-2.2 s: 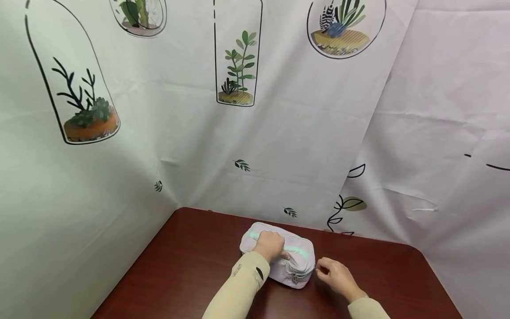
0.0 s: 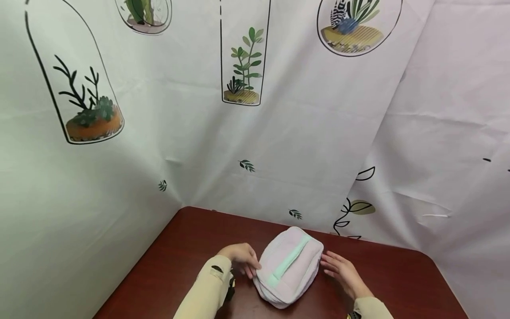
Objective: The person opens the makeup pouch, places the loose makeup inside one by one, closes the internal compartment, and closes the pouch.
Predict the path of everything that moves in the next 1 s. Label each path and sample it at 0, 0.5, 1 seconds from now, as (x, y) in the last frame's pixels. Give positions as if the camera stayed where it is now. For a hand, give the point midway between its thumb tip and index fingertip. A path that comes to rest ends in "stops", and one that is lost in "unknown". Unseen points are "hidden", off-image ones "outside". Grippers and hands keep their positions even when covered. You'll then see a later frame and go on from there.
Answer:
left hand: (256, 272) (269, 287) unknown
right hand: (325, 260) (315, 268) unknown

